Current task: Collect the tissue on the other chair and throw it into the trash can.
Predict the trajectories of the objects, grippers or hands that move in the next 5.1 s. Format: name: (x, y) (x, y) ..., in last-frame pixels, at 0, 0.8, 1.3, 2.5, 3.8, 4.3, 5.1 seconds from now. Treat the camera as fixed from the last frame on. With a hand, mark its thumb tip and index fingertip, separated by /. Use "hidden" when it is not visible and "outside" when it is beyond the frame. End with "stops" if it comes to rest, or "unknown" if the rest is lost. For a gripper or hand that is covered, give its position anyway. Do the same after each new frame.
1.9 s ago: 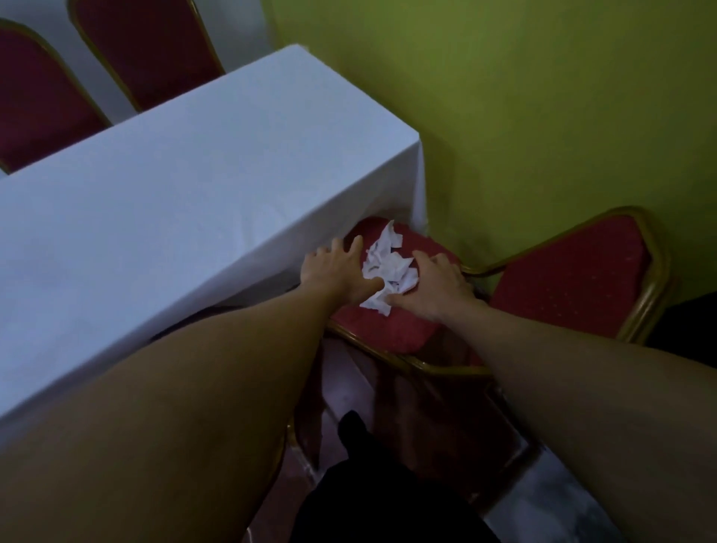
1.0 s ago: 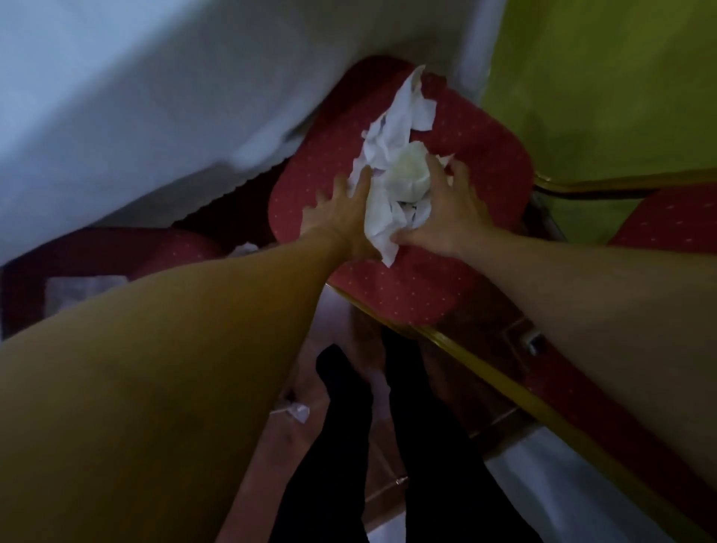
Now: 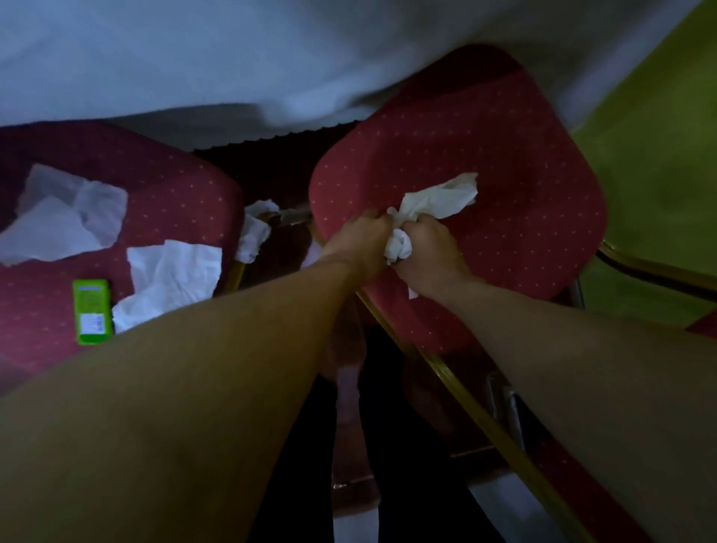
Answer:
crumpled white tissues: (408, 224) (73, 272) (103, 273) (9, 291) hidden hidden hidden
small green rectangular item: (92, 311) hidden hidden outside hidden hidden hidden
left hand: (387, 252)/(391, 209) (103, 325)/(70, 284) (131, 321)/(88, 280) (13, 298)/outside unknown
right hand: (394, 255)/(396, 245) (91, 318)/(85, 285) (137, 320)/(103, 279) (10, 268)/(10, 257) unknown

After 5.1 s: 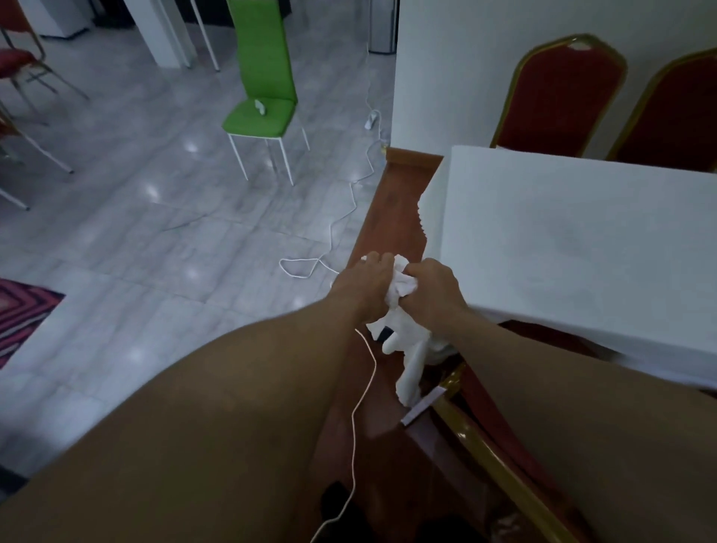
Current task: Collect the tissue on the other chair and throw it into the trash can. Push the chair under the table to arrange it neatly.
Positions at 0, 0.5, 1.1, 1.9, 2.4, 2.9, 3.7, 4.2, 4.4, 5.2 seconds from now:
crumpled white tissues: (400, 293) (394, 258) (402, 250) (398, 312) (396, 318) (389, 316) (389, 316) (389, 316) (389, 316) hidden
left hand: (387, 298)/(387, 264) (380, 246)/(379, 219) (385, 227)/(391, 205) (388, 277)/(397, 266) (385, 287)/(400, 267) (383, 280)/(396, 264) (395, 206)/(400, 198) (432, 168)/(437, 159) (470, 180)/(477, 169) outside
right hand: (402, 284)/(405, 289) (392, 237)/(394, 238) (393, 219)/(405, 201) (397, 281)/(401, 281) (386, 284)/(406, 285) (389, 280)/(403, 278) (401, 208)/(405, 207) (428, 174)/(445, 161) (462, 191)/(482, 173) outside

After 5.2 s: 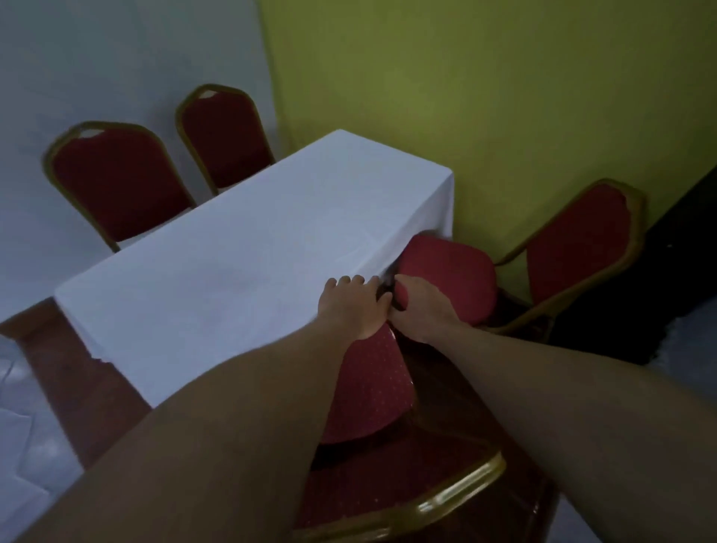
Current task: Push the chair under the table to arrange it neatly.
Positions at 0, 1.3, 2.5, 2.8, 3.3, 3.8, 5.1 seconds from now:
red padded chair with gold frame: (476, 286) (476, 286) (476, 286) (476, 286) (475, 292) (467, 289) (454, 283)
left hand: (388, 292)/(374, 280) (563, 246)/(536, 238) (518, 226)/(497, 236) (531, 254)/(513, 266) (567, 275)/(552, 296) (560, 278)/(545, 293) (530, 273)/(520, 287)
right hand: (383, 303)/(394, 301) (561, 253)/(561, 236) (523, 218)/(513, 215) (530, 228)/(518, 223) (555, 235)/(551, 233) (556, 240)/(550, 241) (543, 241)/(542, 237)

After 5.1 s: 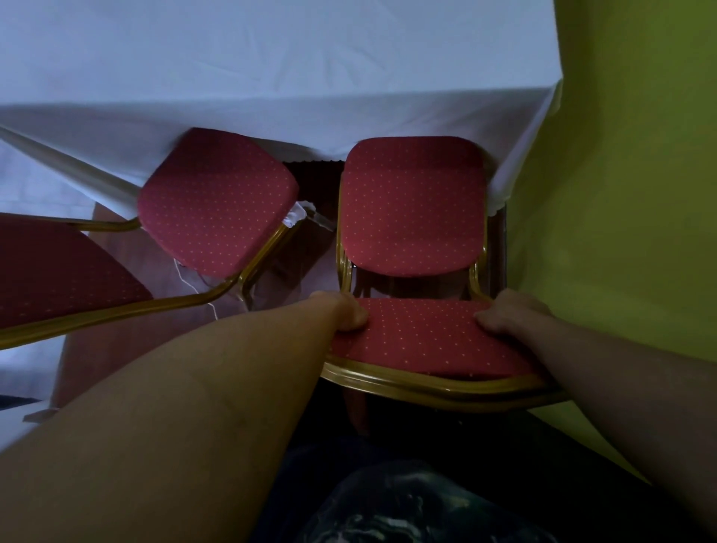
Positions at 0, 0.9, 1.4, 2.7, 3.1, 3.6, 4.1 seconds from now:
red padded chair with gold frame: (196, 224) (196, 224) (196, 224) (203, 235) (200, 235) (219, 239) (251, 238)
left hand: (364, 311)/(351, 311) (211, 218)/(211, 204) (161, 215)/(164, 197) outside/(14, 207) outside (28, 267)/(29, 264) (109, 279)/(95, 276)
right hand: (477, 311)/(502, 309) (264, 221)/(305, 206) (222, 222)/(267, 201) (48, 276)/(104, 290) (52, 276)/(106, 299) (97, 287)/(165, 306) (193, 282)/(243, 293)

